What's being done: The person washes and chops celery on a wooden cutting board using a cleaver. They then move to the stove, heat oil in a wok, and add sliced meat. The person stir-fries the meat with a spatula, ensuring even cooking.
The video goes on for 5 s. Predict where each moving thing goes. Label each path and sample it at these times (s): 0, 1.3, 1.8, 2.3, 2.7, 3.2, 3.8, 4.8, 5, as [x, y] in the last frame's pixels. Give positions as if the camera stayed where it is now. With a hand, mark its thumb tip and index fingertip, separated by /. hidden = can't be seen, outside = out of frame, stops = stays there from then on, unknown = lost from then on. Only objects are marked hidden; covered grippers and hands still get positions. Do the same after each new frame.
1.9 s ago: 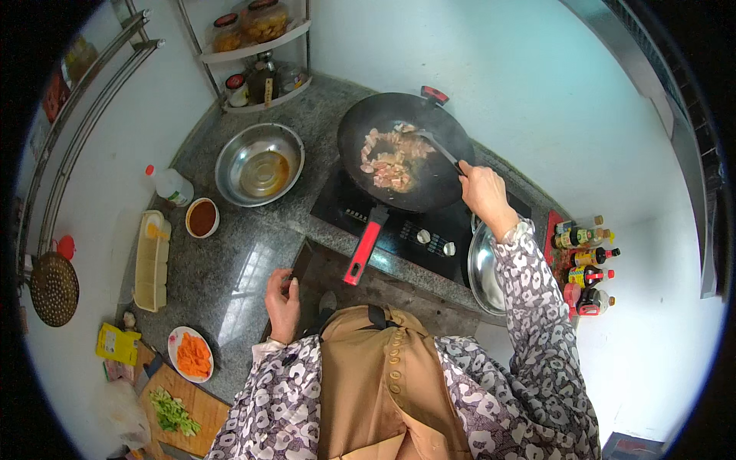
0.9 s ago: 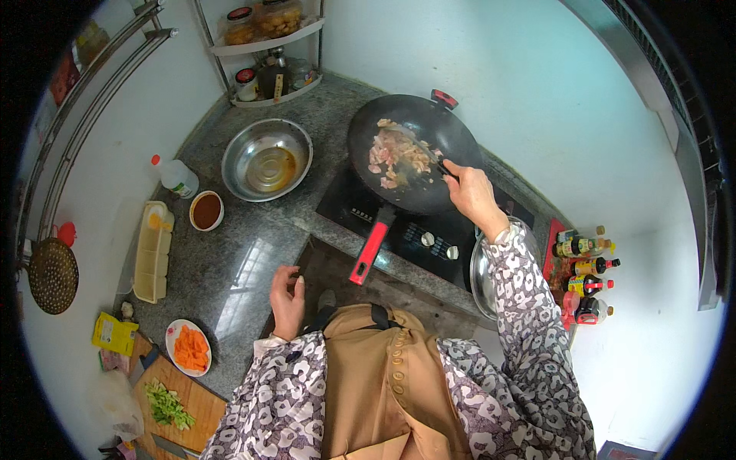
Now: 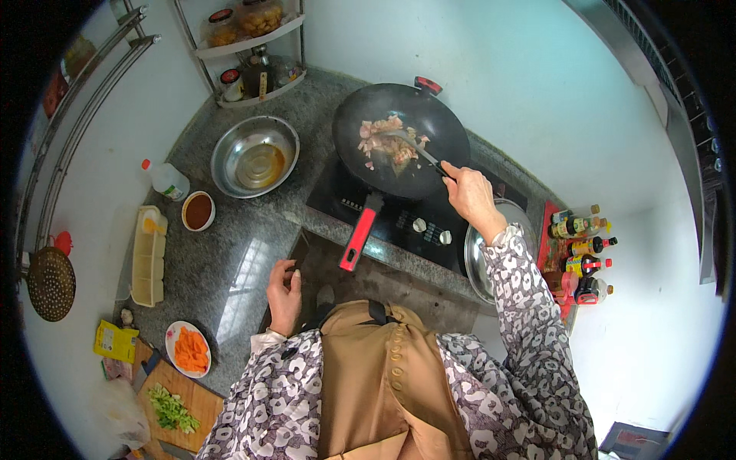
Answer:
metal spatula with black handle: [421, 151] [415, 181] [415, 181] [415, 181] [415, 181] [415, 181] [415, 181] [445, 174] [433, 188]
silver stove knob: [420, 225] [426, 225] [432, 221] [437, 219] [433, 220] [431, 221] [420, 225] stops
left hand: [297, 274]/[293, 262] [302, 345]/[295, 334] [309, 353]/[302, 343] [312, 351]/[306, 341] [313, 350]/[306, 339] [315, 351]/[308, 340] [312, 347]/[305, 336] [308, 272]/[305, 259] [307, 257]/[305, 245]
right hand: [449, 181]/[446, 163] [431, 223]/[437, 221] [439, 216]/[448, 219] [447, 215]/[455, 219] [444, 215]/[452, 219] [444, 215]/[453, 220] [443, 222]/[450, 224] [477, 208]/[473, 187] [470, 217]/[464, 196]

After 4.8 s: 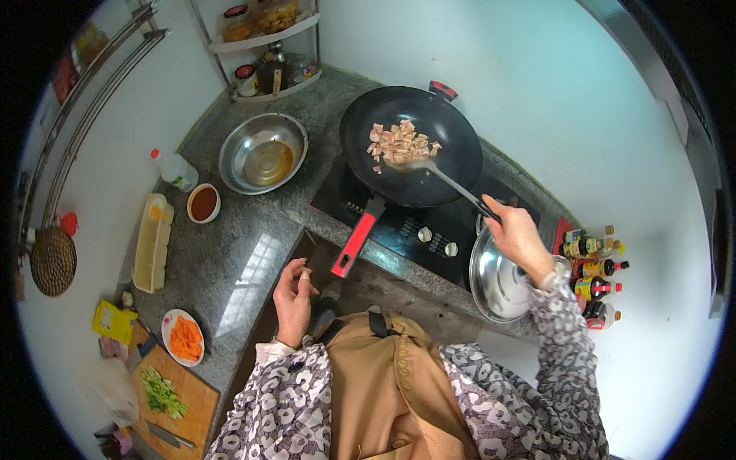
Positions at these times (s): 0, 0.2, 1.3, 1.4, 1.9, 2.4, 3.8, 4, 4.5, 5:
metal spatula with black handle: [451, 183] [437, 196] [450, 187] [443, 169] [448, 168] [460, 202] [480, 207] [457, 181] [446, 166] [429, 171]
left hand: [304, 273]/[303, 260] [305, 258]/[304, 246] [293, 256]/[295, 246] [290, 255]/[291, 245] [285, 257]/[286, 248] [292, 252]/[293, 246] [343, 143]/[345, 142] [299, 200]/[300, 203] [271, 257]/[273, 251] [288, 254]/[290, 248]
right hand: [485, 221]/[482, 198] [475, 230]/[471, 207] [488, 220]/[487, 202] [477, 200]/[478, 183] [479, 199]/[479, 181] [511, 260]/[505, 231] [514, 247]/[511, 224] [486, 215]/[485, 197] [481, 196]/[481, 180] [461, 200]/[461, 184]

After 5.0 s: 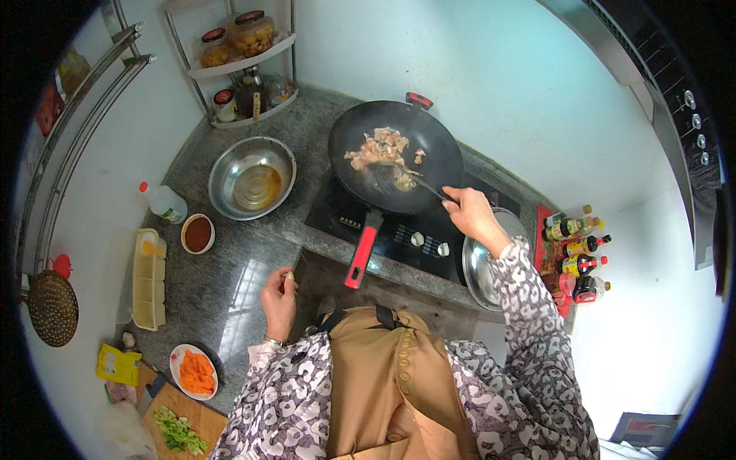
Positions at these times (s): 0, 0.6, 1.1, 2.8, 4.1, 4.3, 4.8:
metal spatula with black handle: [419, 181] [438, 190] [422, 154] [440, 199] [410, 164] [396, 161] [426, 202]
left hand: [289, 275]/[290, 269] [289, 278]/[289, 273] [290, 277]/[291, 270] [304, 279]/[305, 274] [359, 252]/[364, 252] stops
right hand: [448, 203]/[446, 189] [479, 214]/[474, 198] [449, 181]/[448, 166] [477, 225]/[473, 208] [436, 190]/[436, 175] [424, 185]/[422, 170] [464, 227]/[461, 212]

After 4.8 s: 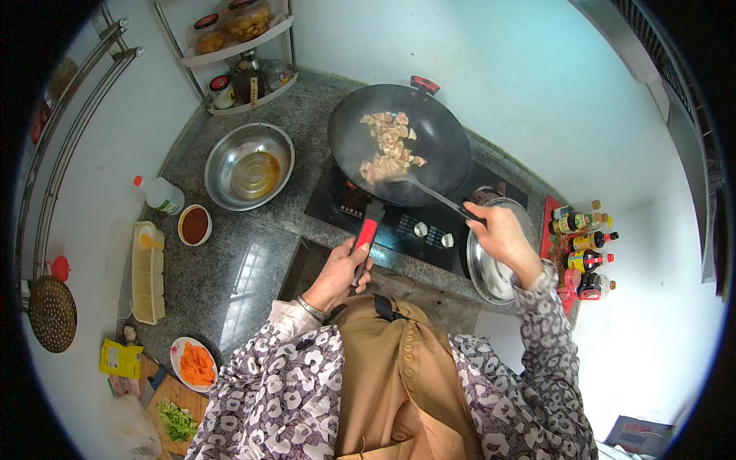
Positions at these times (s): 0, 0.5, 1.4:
metal spatula with black handle: [432, 193] [419, 146] [431, 152]
right hand: [472, 221]/[469, 205] [446, 172]/[445, 157] [454, 182]/[455, 169]

